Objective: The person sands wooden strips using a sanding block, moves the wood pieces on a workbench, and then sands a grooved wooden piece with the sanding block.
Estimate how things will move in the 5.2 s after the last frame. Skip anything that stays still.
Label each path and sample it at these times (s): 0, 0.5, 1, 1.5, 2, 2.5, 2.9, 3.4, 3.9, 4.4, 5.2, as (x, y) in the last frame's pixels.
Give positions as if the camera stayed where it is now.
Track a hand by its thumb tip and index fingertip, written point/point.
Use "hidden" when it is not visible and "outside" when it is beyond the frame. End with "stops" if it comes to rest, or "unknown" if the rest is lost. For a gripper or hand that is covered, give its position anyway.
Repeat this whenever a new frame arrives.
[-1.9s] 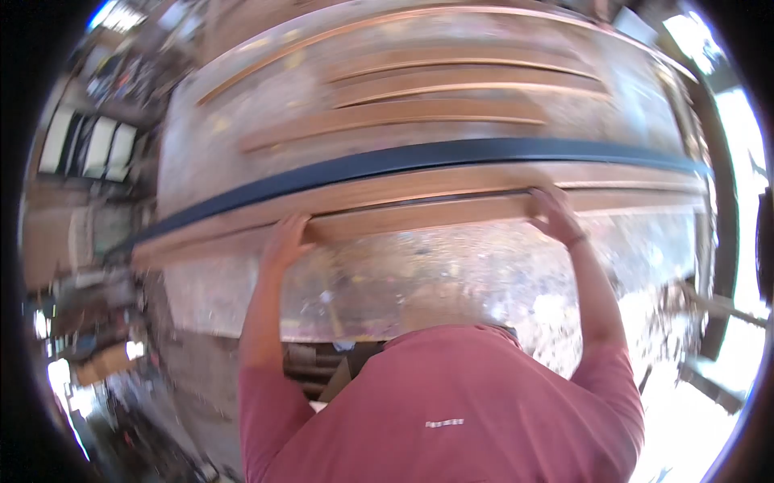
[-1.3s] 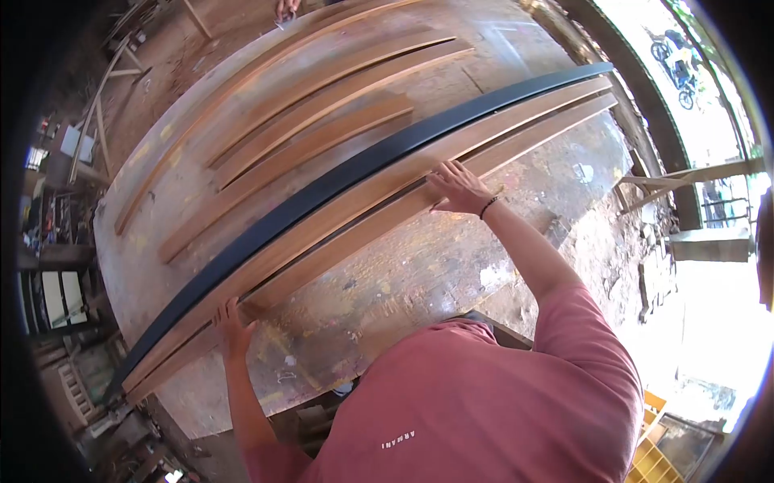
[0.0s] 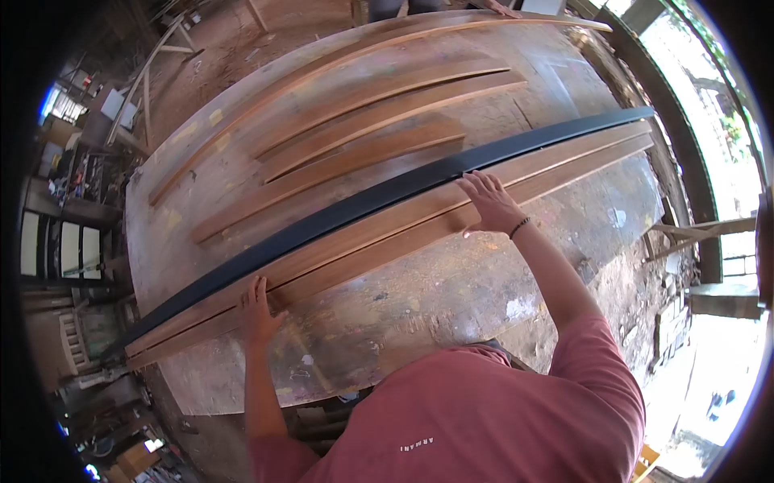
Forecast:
long wooden strip: (373, 255) (360, 216) stops
grooved wooden piece: (324, 170) (324, 170) (331, 161) (354, 265) (392, 305) (413, 290) (414, 290) (424, 290) (414, 302) (414, 302) (400, 299)
sanding block: (581, 276) (581, 276) (581, 276) (581, 276) (581, 276) (581, 276) (581, 276) (574, 274) (527, 299) (486, 334) (314, 359)
left hand: (284, 312)/(262, 279) (348, 320)/(325, 304) (340, 312)/(317, 297) (232, 313)/(249, 299) (325, 361)/(322, 346) (340, 353)/(342, 349) (369, 347)/(352, 346) (447, 328)/(435, 305) (528, 310)/(515, 294) (488, 343)/(467, 328) (282, 374)/(248, 360)
right hand: (464, 227)/(461, 182) (369, 170)/(368, 142) (357, 166)/(347, 139) (454, 284)/(452, 266) (468, 314)/(471, 305) (468, 309)/(471, 301) (474, 311)/(479, 300) (577, 275)/(577, 287) (535, 303)/(522, 294) (489, 344)/(483, 323) (325, 364)/(323, 352)

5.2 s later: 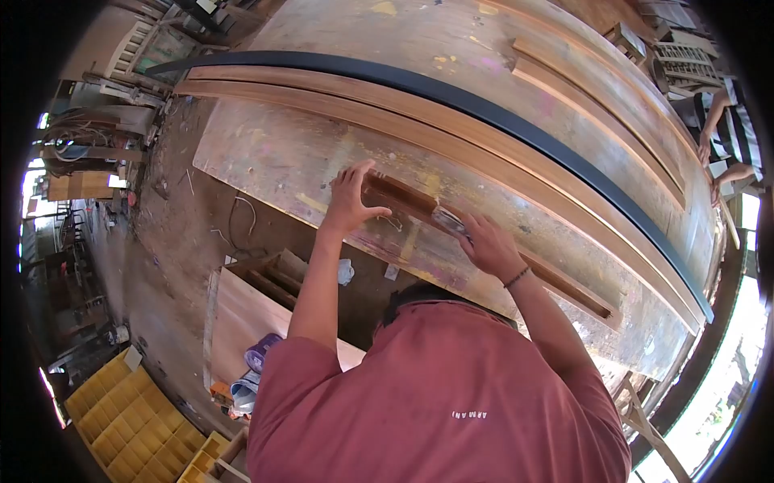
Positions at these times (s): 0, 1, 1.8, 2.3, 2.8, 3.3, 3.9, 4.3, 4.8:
grooved wooden piece: (496, 245) (415, 204) (436, 212) (428, 205) (482, 236) (485, 239) (482, 240) (489, 242) (482, 236)
sanding block: (452, 222) (364, 181) (391, 194) (375, 186) (374, 185) (375, 185) (380, 188) (396, 194) (379, 187)
left hand: (389, 207)/(372, 164) (367, 196)/(369, 165) stops
right hand: (459, 235)/(467, 224) (384, 197)/(390, 189) (404, 210)/(413, 201) (391, 202)/(395, 192) (390, 201)/(395, 192) (391, 203)/(395, 195) (402, 208)/(407, 199) (410, 213)/(415, 203) (395, 201)/(399, 193)

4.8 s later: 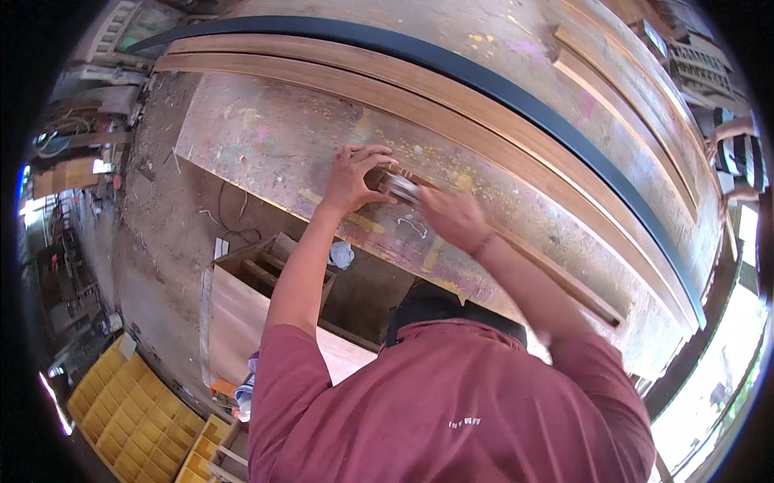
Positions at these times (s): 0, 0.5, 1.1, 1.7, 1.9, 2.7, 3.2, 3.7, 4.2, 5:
grooved wooden piece: (498, 232) (505, 238) (505, 237) (500, 233) (485, 230) (489, 234) (497, 238) (514, 247) (523, 256) (517, 252)
sanding block: (405, 190) (434, 204) (412, 194) (419, 197) (435, 206) (455, 218) (476, 229) (423, 200) (477, 229) (479, 232)
left hand: (391, 198)/(393, 162) (392, 198)/(393, 161) (393, 199)/(393, 161) (392, 199)/(393, 163) (390, 199)/(392, 164) (392, 201)/(392, 164) (392, 201)/(393, 164) (402, 213)/(406, 170) (421, 220)/(417, 179) (443, 226)/(436, 183)
right hand: (423, 206)/(427, 197) (446, 223)/(455, 212) (437, 215)/(442, 205) (438, 215)/(445, 208) (446, 222)/(452, 215) (469, 236)/(476, 229) (487, 247)/(493, 238) (437, 216)/(446, 206) (487, 246)/(496, 238) (490, 250)/(496, 241)

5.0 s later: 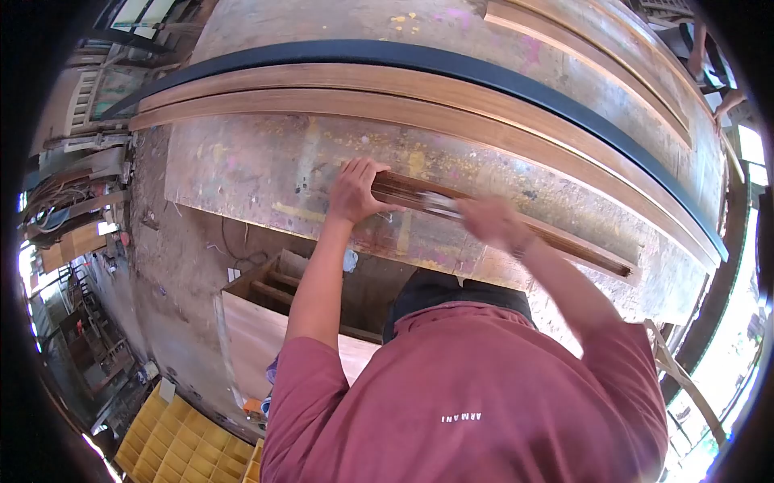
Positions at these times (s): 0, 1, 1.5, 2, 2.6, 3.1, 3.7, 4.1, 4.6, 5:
grooved wooden piece: (486, 215) (514, 226) (521, 232) (518, 233) (517, 230) (542, 237) (545, 238) stops
sanding block: (444, 204) (464, 213) (473, 216) (494, 223) (541, 238) (534, 233) (532, 237) (585, 258) (600, 265) (604, 265)
left hand: (404, 206)/(386, 167) (404, 206)/(388, 168) (402, 206)/(390, 169) (400, 208)/(385, 171) (398, 209)/(383, 171) (464, 230)/(461, 178) (521, 246)/(522, 214) (519, 244)/(520, 214) (519, 244)/(518, 213) (511, 243)/(512, 211)
right hand: (459, 219)/(464, 209) (481, 228)/(481, 216) (494, 231)/(490, 223) (513, 239)/(508, 225) (553, 250)/(552, 236) (544, 249)/(549, 240) (548, 254)/(550, 247) (593, 272)/(592, 259) (607, 275)/(603, 262) (610, 276)/(608, 266)

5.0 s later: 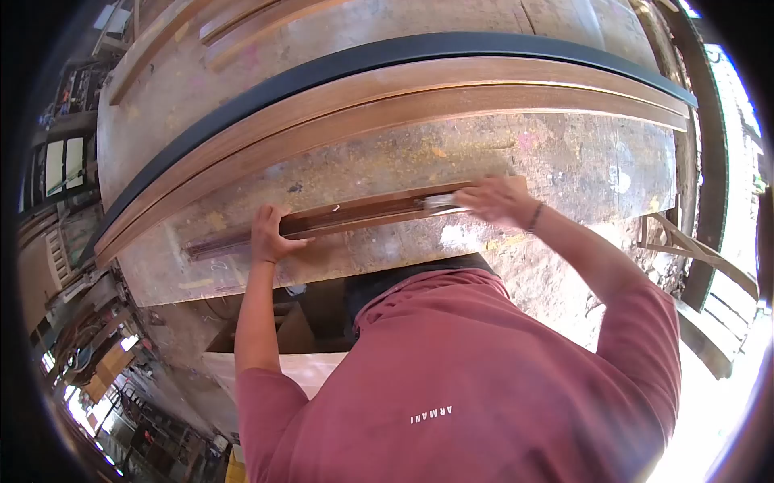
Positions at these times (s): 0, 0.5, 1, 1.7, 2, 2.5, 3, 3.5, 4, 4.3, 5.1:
grooved wooden piece: (358, 214) (361, 213) (358, 213) (340, 218) (329, 219) (324, 221) (316, 223) (309, 222) (295, 225) (295, 227) (304, 224)
sanding block: (444, 202) (451, 200) (447, 201) (361, 213) (437, 200) (437, 199) (391, 209) (425, 202) (415, 206) (372, 212) (450, 200)
left hand: (308, 239)/(287, 213) (308, 238)/(288, 212) (306, 239)/(287, 213) (309, 237)/(288, 211) (310, 239)/(289, 213) (308, 238)/(286, 211) (309, 239)/(286, 215) (308, 237)/(284, 213) (308, 239)/(284, 214) (305, 240)/(282, 214) (292, 242)/(270, 213)
right hand: (460, 211)/(455, 198) (474, 209)/(470, 198) (468, 203)/(464, 196) (395, 218)/(383, 206) (453, 204)/(455, 194) (450, 208)/(448, 194) (401, 220)/(403, 201) (424, 213)/(427, 198) (416, 213)/(408, 202) (375, 222)/(372, 210) (460, 209)/(458, 198)

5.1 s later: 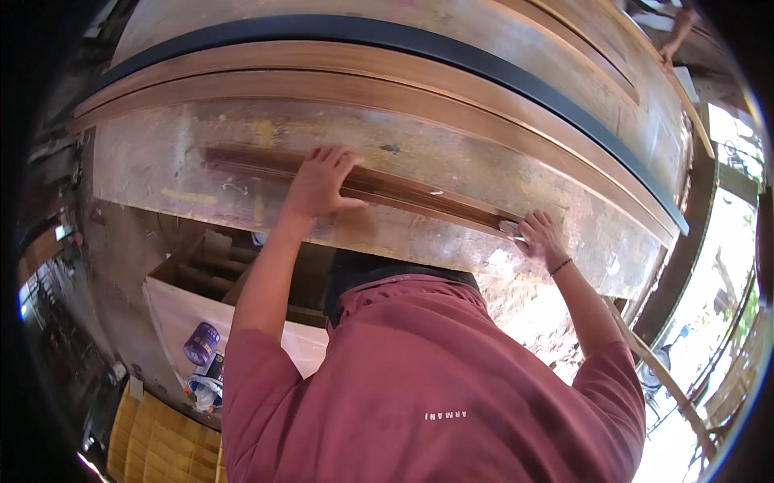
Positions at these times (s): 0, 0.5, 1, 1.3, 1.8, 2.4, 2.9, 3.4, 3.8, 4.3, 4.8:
grooved wooden piece: (391, 191) (312, 173) (266, 164) (260, 157) (247, 155) (259, 157) (260, 158) (268, 161) (271, 158) (281, 160) (306, 171)
sanding block: (514, 229) (429, 201) (297, 170) (195, 156) (205, 158) (189, 158) (190, 159) (205, 159) (197, 158) (205, 157) (247, 162)
left hand: (362, 201)/(356, 160) (231, 175)/(214, 141) (212, 171)/(205, 138) (212, 171)/(202, 142) (210, 169)/(201, 141) (212, 169)/(201, 140) (211, 166)/(200, 139) (212, 173)/(204, 143) stops
right hand: (517, 241)/(524, 232) (436, 210)/(419, 177) (305, 179)/(287, 143) (199, 164)/(188, 130) (213, 163)/(199, 133) (197, 161)/(179, 134) (198, 163)/(181, 137) (214, 166)/(198, 137) (207, 159)/(193, 131) (215, 162)/(198, 134) (258, 169)/(241, 136)

